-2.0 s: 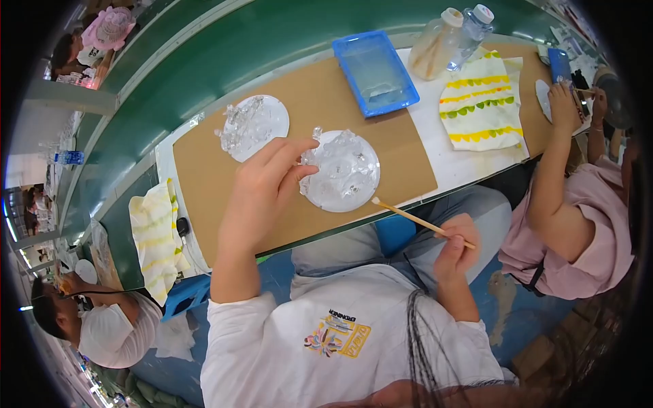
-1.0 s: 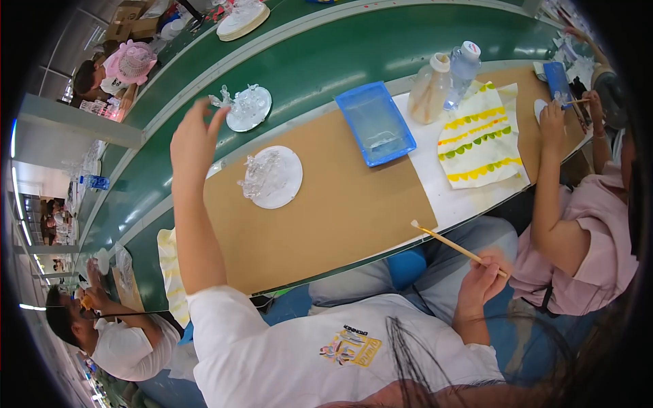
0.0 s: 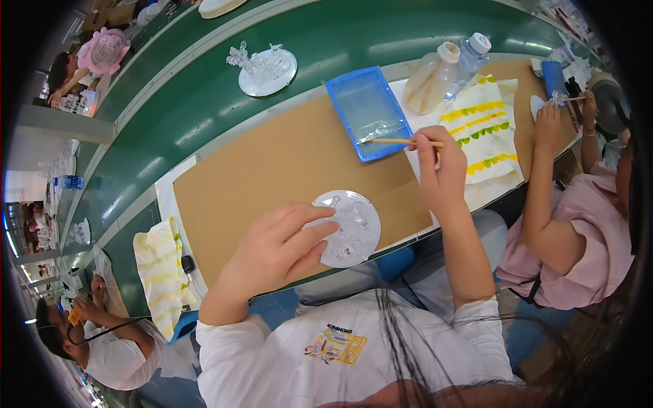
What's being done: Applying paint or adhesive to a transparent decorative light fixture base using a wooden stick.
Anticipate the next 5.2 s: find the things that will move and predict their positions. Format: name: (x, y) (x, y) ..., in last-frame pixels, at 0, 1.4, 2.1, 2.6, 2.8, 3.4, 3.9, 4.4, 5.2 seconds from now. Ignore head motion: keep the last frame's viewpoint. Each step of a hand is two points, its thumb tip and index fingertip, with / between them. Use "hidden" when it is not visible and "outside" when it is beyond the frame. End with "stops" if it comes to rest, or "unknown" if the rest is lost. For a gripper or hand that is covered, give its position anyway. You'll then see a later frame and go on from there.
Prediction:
wooden applicator stick: (404, 142) (411, 237) (399, 243) (388, 234) (396, 238) (384, 240) (388, 242) (389, 238) (385, 234)
right hand: (417, 137)/(413, 140) (441, 235)/(436, 234) (411, 247)/(413, 245) (401, 241)/(400, 240) (408, 241)/(403, 242) (390, 242)/(396, 238) stops

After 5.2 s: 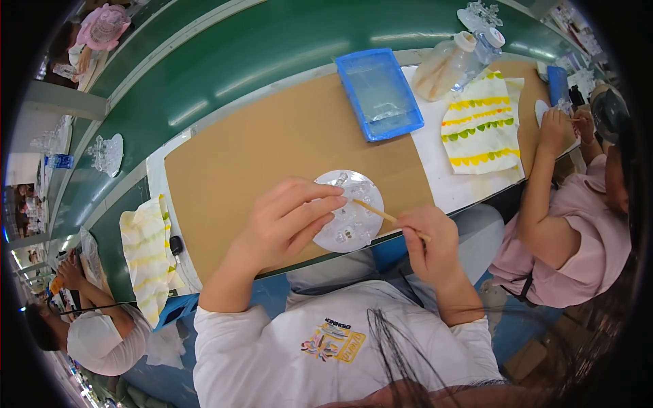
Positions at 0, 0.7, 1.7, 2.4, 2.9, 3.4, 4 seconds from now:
clear ornament on round white base: (344, 211) (337, 213) (338, 218) (347, 217) (341, 210) (346, 199) (348, 196)
wooden applicator stick: (391, 218) (368, 227) (353, 252) (378, 249) (432, 146) (430, 146) (386, 246)
left hand: (327, 215)/(340, 200) (331, 215)/(342, 198) (334, 214)/(344, 199) (324, 211)/(340, 195) (318, 216)/(326, 200) stops
right hand: (398, 230)/(402, 225) (374, 233)/(368, 228) (368, 277)/(362, 271) (395, 262)/(394, 259) (450, 148)/(442, 148) (445, 151)/(440, 151) (397, 259)/(393, 256)

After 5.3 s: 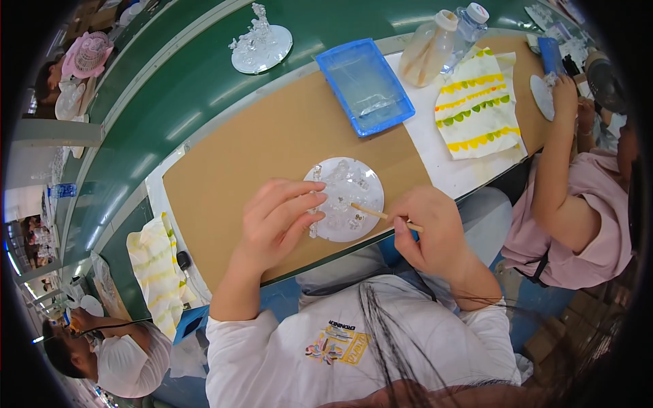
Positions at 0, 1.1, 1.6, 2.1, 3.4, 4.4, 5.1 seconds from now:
clear ornament on round white base: (343, 199) (348, 198) (350, 198) (347, 197) (333, 191) hidden (329, 193)
wooden applicator stick: (387, 216) (425, 207) (411, 182) (448, 184) (415, 221) (398, 244) (459, 187)
left hand: (319, 214)/(321, 198) (319, 214)/(319, 195) (317, 215)/(315, 196) (312, 212)/(311, 195) (298, 194)/(302, 174) unknown
right hand: (399, 221)/(396, 219) (444, 210)/(437, 212) (428, 183)/(423, 184) (474, 189)/(464, 188) (432, 226)/(429, 226) (422, 244)/(415, 245) (498, 199)/(487, 199)

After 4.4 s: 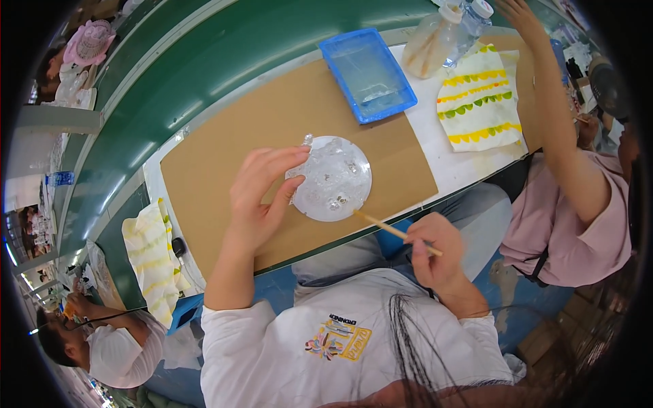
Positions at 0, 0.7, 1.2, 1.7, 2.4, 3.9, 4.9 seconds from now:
wooden applicator stick: (398, 233) (460, 175) (409, 100) (411, 189) (411, 190) (409, 197) (399, 213)
right hand: (422, 234)/(414, 234) (500, 189)/(488, 189) (428, 95)/(424, 100) (434, 193)/(428, 195) (432, 195)/(424, 196) (428, 200)/(423, 201) (413, 220)/(407, 219)

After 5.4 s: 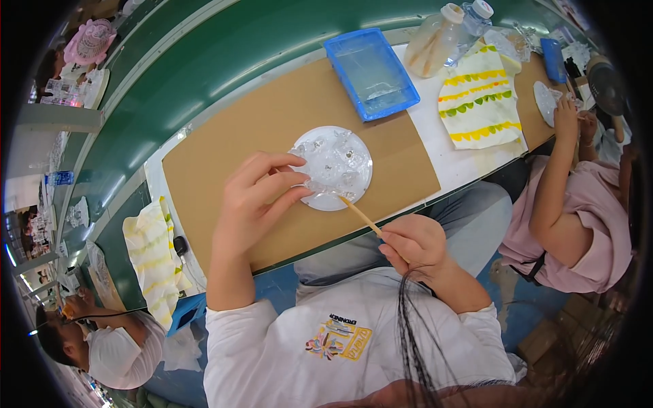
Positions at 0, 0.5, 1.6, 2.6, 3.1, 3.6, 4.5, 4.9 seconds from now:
wooden applicator stick: (370, 223) (429, 211) (415, 190) (416, 202) (420, 194) (397, 224) (367, 231) (362, 229)
left hand: (306, 191)/(302, 179) (310, 198)/(307, 182) (306, 187)/(313, 175) (305, 187)/(317, 180) unknown
right hand: (383, 243)/(386, 238) (438, 228)/(439, 222) (443, 196)/(438, 195) (435, 215)/(430, 215) (445, 195)/(437, 198) (416, 229)/(413, 228) (376, 254)/(378, 249) (368, 258)/(371, 253)

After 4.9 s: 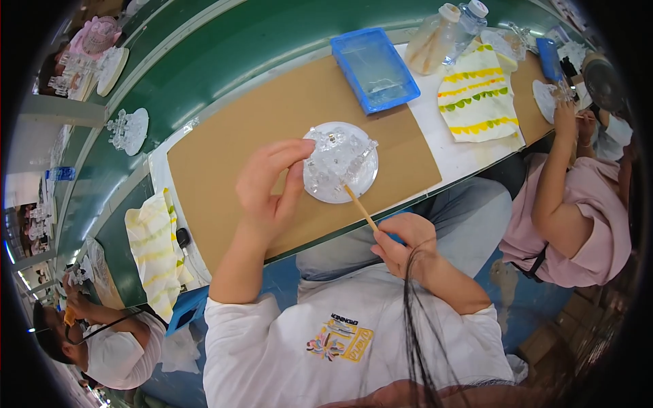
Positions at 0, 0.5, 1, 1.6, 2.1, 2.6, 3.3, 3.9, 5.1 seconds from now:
wooden applicator stick: (367, 217) (383, 228) (400, 209) (474, 134) (421, 95) (435, 172) (421, 155) (412, 160) (374, 200)
left hand: (294, 159)/(303, 146) (305, 155)/(315, 146) (308, 158)/(324, 141) (352, 175)/(356, 164) (326, 136)/(339, 122) (272, 150)/(276, 134) (276, 152)/(281, 138) (271, 151)/(279, 135) (277, 154)/(286, 142)
right hand: (373, 248)/(376, 241) (395, 240)/(398, 237) (413, 221)/(410, 219) (512, 149)/(499, 148) (429, 93)/(432, 97) (461, 172)/(457, 174) (441, 147)/(435, 152) (429, 159)/(428, 161) (379, 220)/(391, 214)

